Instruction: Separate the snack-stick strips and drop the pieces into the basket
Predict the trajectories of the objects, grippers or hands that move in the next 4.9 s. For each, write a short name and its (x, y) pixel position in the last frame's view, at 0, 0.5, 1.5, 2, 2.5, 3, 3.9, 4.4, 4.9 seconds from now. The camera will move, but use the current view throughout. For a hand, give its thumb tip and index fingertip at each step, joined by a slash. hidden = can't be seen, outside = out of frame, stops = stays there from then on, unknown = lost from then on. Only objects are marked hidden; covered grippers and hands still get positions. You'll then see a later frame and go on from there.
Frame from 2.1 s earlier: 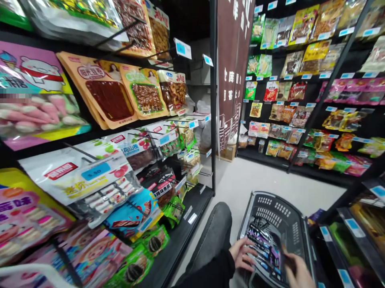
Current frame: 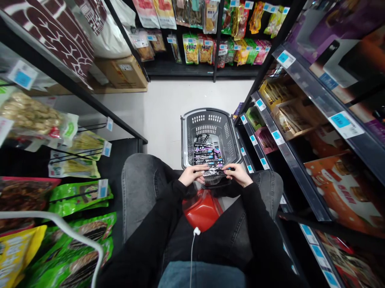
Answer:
black and blue snack-stick strip: (215, 172) (212, 175) (206, 174) (205, 172) (209, 171) (208, 170) (213, 166) (211, 176) (211, 179)
left hand: (206, 173)/(209, 169) (208, 174)/(209, 171) (208, 176)/(208, 173) (209, 174)/(207, 171) (205, 170)/(204, 168) (204, 169)/(195, 166) (204, 172)/(203, 169) (216, 176)/(216, 172) (218, 181)/(216, 174)
right hand: (224, 172)/(222, 170) (219, 179)/(219, 175) (213, 175)/(208, 174) (216, 172)/(209, 172) (216, 170)/(212, 170) (219, 168)/(216, 165) (225, 166)/(227, 160) (217, 166)/(220, 165) (219, 165)/(222, 164)

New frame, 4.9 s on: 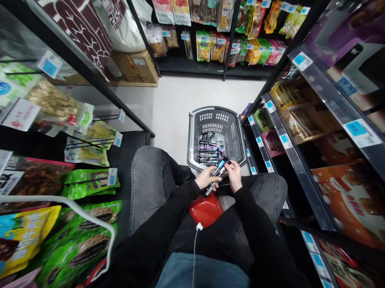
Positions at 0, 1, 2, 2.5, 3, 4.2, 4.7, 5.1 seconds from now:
black and pink snack-stick strip: hidden hidden hidden (235, 164) (215, 170) (217, 172) (219, 177) (221, 173)
left hand: (223, 179)/(221, 172) (203, 166)/(203, 169) (206, 172)/(204, 171) (205, 161)/(208, 161) (209, 170)/(204, 162) (211, 163)/(208, 166) (215, 170)/(212, 170) (214, 169)/(213, 167)
right hand: (225, 164)/(228, 163) (251, 158)/(250, 157) outside (240, 177)/(236, 167) (223, 175)/(222, 171) (231, 172)/(228, 175) (234, 180)/(230, 179) (237, 171)/(234, 171)

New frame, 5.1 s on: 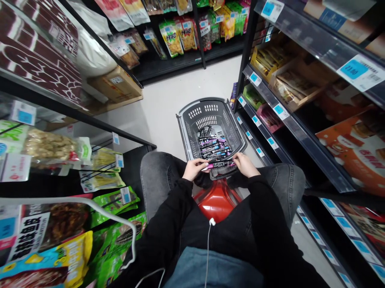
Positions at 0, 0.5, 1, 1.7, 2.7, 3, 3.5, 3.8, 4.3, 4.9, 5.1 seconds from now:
black and pink snack-stick strip: (219, 165) (219, 164) (223, 159) (223, 159) (222, 162) (223, 163) (218, 173) (220, 177) (210, 165) (211, 160) (217, 155)
left hand: (209, 164)/(209, 162) (210, 165)/(210, 161) (207, 163)/(206, 160) (209, 165)/(209, 162) (212, 167)/(211, 163) (215, 171)/(213, 169) (222, 178)/(220, 178) (223, 184)/(225, 175) (214, 163)/(215, 165) (201, 156)/(200, 158) (206, 159)/(204, 159)
right hand: (235, 159)/(232, 160) (237, 157)/(236, 156) (243, 152)/(241, 148) (238, 152)/(237, 149) (233, 155)/(237, 153) (231, 155)/(237, 150) (220, 165)/(223, 157) (224, 158)/(225, 160) (213, 170)/(216, 159) (220, 167)/(221, 164) (231, 155)/(233, 153)

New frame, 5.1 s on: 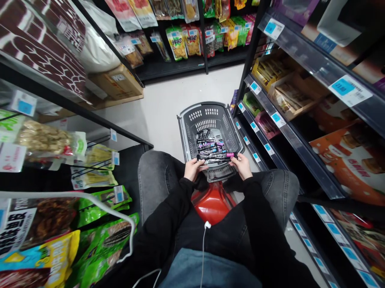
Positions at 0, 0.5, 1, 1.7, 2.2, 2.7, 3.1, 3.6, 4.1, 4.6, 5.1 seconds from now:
black and pink snack-stick strip: (217, 158) (221, 159) (218, 166) (224, 161) hidden hidden hidden hidden hidden hidden hidden
black and pink snack-stick strip: hidden hidden hidden hidden hidden hidden hidden (219, 158) (215, 164) stops
left hand: (205, 161)/(203, 160) (211, 165)/(209, 162) (217, 175)/(217, 174) (215, 172)/(214, 168) unknown
right hand: (230, 158)/(232, 156) (236, 154)/(235, 153) (224, 161)/(229, 153) (239, 153)/(240, 154) (242, 148)/(243, 147) outside outside (232, 163)/(231, 162) (223, 168)/(223, 160) (233, 166)/(232, 162) (234, 162)/(236, 159)

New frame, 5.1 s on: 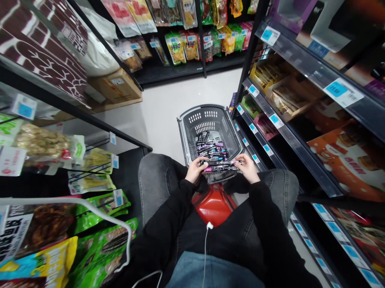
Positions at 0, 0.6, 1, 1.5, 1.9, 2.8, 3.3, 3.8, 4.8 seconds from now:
black and pink snack-stick strip: (219, 166) (215, 181) (219, 185) (215, 169) (208, 164) (221, 169) (227, 165) hidden hidden
left hand: (209, 165)/(208, 159) (219, 180)/(218, 178) (221, 190)/(224, 181) (217, 177)/(214, 162) (205, 160)/(203, 159) (221, 177)/(220, 175) (217, 175)/(219, 167) (203, 159)/(203, 158) (210, 163)/(209, 162)
right hand: (235, 163)/(237, 159) (222, 166)/(222, 164) (226, 162)/(225, 169) (215, 172)/(216, 164) (217, 172)/(217, 169) (223, 168)/(231, 154) (242, 155)/(242, 157) (247, 146)/(247, 144) outside

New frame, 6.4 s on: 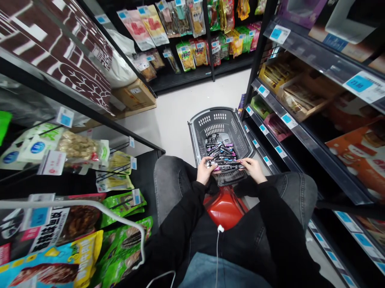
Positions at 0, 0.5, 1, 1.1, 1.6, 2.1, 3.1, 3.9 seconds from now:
black and pink snack-stick strip: (226, 165) (232, 166) (229, 179) (229, 178) (230, 180) (228, 169) (224, 160) hidden
left hand: (218, 164)/(214, 159) (220, 166)/(220, 164) (231, 183)/(233, 181) (230, 182)/(232, 179) (231, 188)/(231, 181) (230, 183)/(231, 170) (213, 160)/(213, 161) (218, 161)/(218, 161)
right hand: (241, 161)/(239, 162) (249, 156)/(247, 152) (236, 166)/(236, 158) (234, 169)/(236, 158) (238, 161)/(238, 164) (223, 174)/(230, 158) (243, 155)/(242, 154) outside

